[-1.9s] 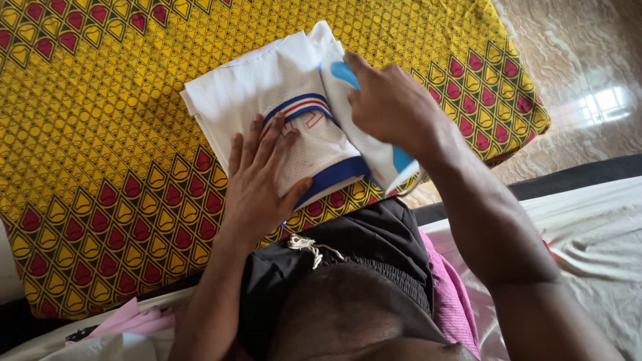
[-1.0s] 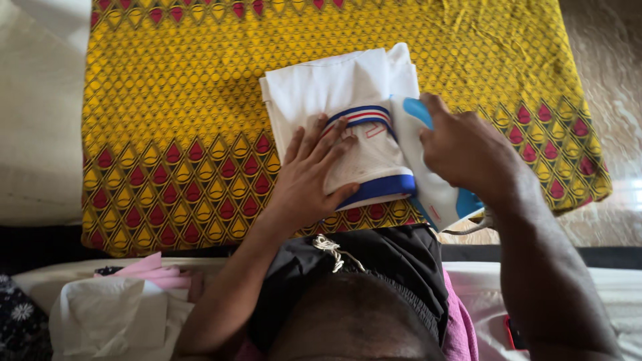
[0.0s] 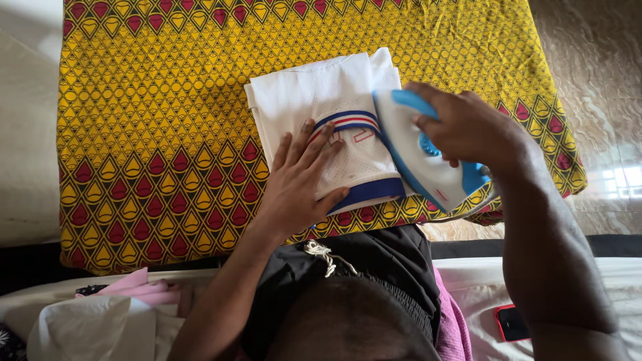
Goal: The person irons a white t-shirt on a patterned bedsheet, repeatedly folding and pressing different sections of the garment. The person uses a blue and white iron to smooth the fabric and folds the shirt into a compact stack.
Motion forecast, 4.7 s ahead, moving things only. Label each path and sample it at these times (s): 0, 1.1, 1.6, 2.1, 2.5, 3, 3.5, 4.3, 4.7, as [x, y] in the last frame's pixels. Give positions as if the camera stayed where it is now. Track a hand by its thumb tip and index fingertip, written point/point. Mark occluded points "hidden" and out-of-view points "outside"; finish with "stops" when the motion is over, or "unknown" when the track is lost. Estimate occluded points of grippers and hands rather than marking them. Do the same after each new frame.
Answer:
blue and white iron: [431, 150] [419, 150] [413, 149] [370, 94] [307, 102] [382, 94] [507, 93] [513, 117] [359, 102]
white t-shirt with red and blue trim: [329, 130] [329, 130] [329, 130] [329, 130] [329, 130] [329, 130] [320, 118] [320, 122] [321, 126]
left hand: [348, 190]/[339, 140] [349, 188]/[343, 138] [345, 187]/[336, 138] [346, 202]/[329, 151] [319, 213]/[306, 170] [319, 198]/[321, 157] [333, 161]/[337, 139] unknown
right hand: [408, 120]/[406, 89] [405, 110]/[411, 80] [395, 117]/[400, 91] [347, 72]/[344, 39] [276, 84]/[261, 49] [356, 74]/[350, 32] [490, 66]/[498, 14] [510, 85]/[509, 40] [339, 79]/[324, 50]

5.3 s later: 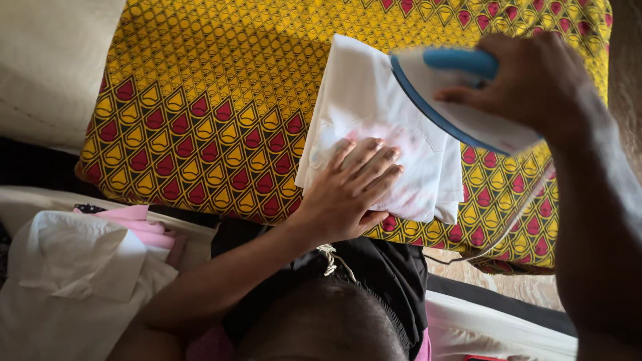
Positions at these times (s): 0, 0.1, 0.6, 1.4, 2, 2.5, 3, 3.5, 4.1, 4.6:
blue and white iron: [469, 100] [431, 84] [391, 89] [447, 106] [519, 154] [501, 177] [512, 181] [474, 133] [456, 136] [450, 129]
left hand: [385, 216]/[395, 168] [384, 218]/[396, 168] [386, 217]/[399, 166] [395, 222]/[409, 173] [418, 141]/[433, 98] [419, 141]/[431, 99] [416, 142]/[427, 96] [415, 140]/[423, 81] [387, 99]/[384, 50] [374, 86]/[374, 42]
right hand: [439, 101]/[479, 74] [404, 98]/[438, 61] [377, 96]/[390, 65] [426, 94]/[454, 67] [516, 128]/[527, 101] [499, 142]/[509, 122] [505, 150]/[519, 122] [470, 100]/[482, 87] [446, 105]/[452, 86] [436, 100]/[445, 78]

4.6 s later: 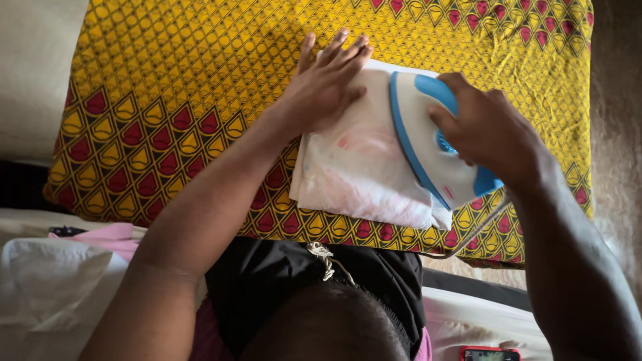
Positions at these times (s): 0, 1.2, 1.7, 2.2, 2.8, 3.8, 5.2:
blue and white iron: [441, 138] [372, 149] [380, 144] [434, 91] [439, 94] [384, 73] [461, 143]
left hand: [365, 89]/[365, 43] [340, 54]/[342, 34] [343, 51]/[344, 32] [343, 58]/[337, 17] [347, 77]/[320, 2] [330, 113]/[301, 17] [330, 120]/[319, 21]
right hand: [429, 109]/[437, 85] [361, 154]/[375, 126] [362, 141]/[374, 122] [412, 71]/[438, 65] [425, 79]/[445, 68] [360, 59]/[384, 41] [461, 108]/[476, 77]

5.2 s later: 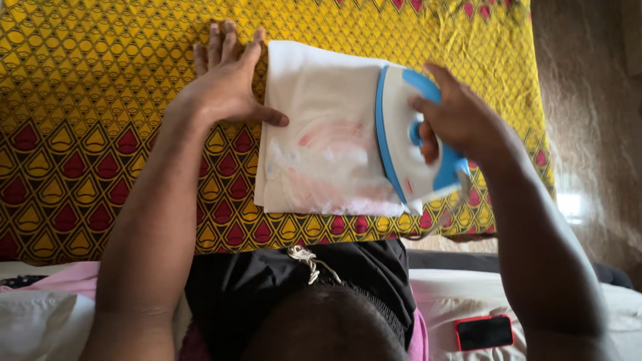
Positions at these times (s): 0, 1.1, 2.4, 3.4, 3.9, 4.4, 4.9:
blue and white iron: [419, 134] [430, 168] [440, 175] [441, 212] [437, 219] [425, 212] [429, 215]
left hand: [286, 128]/[255, 26] [349, 137]/[351, 89] [349, 138]/[349, 88] [346, 141]/[350, 91] [349, 138]/[348, 93] [344, 134]/[343, 86] [347, 135]/[348, 86]
right hand: [413, 100]/[424, 65] [422, 133]/[427, 110] [437, 147]/[437, 110] [435, 181]/[438, 145] [431, 192]/[437, 156] [422, 182]/[428, 143] [429, 185]/[435, 147]

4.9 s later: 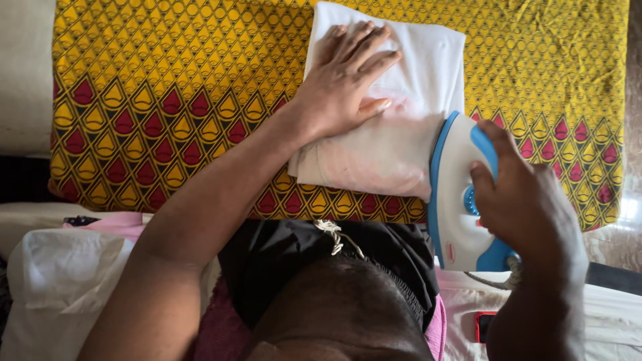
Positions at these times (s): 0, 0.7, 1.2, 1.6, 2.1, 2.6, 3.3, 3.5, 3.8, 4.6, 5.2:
blue and white iron: [471, 196] [481, 201] [483, 197] [482, 179] [477, 220] [513, 172] [431, 41] [384, 52] [407, 34] [472, 65] [348, 26]
left hand: [390, 106]/[396, 51] [389, 106]/[400, 53] [389, 102]/[402, 52] [392, 105]/[403, 50] [390, 103]/[402, 54] [385, 199]/[409, 135] [384, 193]/[401, 141] [384, 191]/[405, 138] [387, 196]/[406, 145] [326, 178]/[364, 140] [318, 172]/[349, 138]
right hand: [475, 162]/[489, 122] [481, 167]/[494, 124] [485, 157]/[499, 114] [489, 144]/[505, 101] [477, 194]/[491, 151] [502, 135]/[516, 78] [405, 48]/[437, 6] [365, 59]/[379, 18] [385, 39]/outside [440, 59]/[466, 28] [317, 26]/outside

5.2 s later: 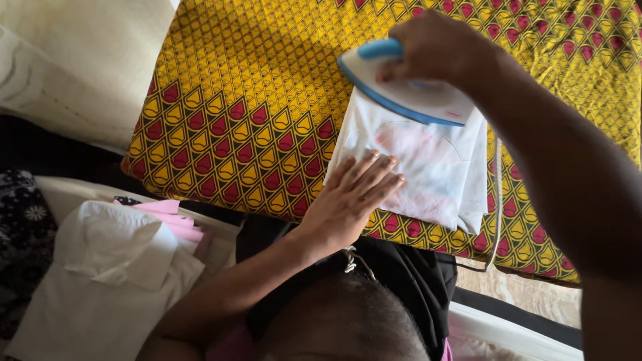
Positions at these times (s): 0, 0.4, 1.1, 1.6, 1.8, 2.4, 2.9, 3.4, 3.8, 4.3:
blue and white iron: [407, 84] [459, 100] [523, 129] [514, 179] [519, 206] [517, 241] [538, 196] [409, 96] [420, 94] [490, 119]
left hand: [364, 201]/[399, 175] [397, 218]/[410, 177] [458, 228]/[463, 193] [456, 237]/[461, 191] [460, 236]/[466, 191] [455, 236]/[461, 191] [455, 242]/[462, 199] [413, 219]/[417, 179] [412, 222]/[420, 180] [413, 225]/[424, 184]
right hand: [382, 81]/[402, 56] [430, 83]/[454, 64] [507, 98]/[532, 122] [524, 153]/[535, 142] [526, 172]/[537, 161] [513, 206]/[530, 188] [524, 174]/[535, 150] [388, 101]/[408, 70] [401, 94]/[424, 64] [465, 104]/[500, 86]

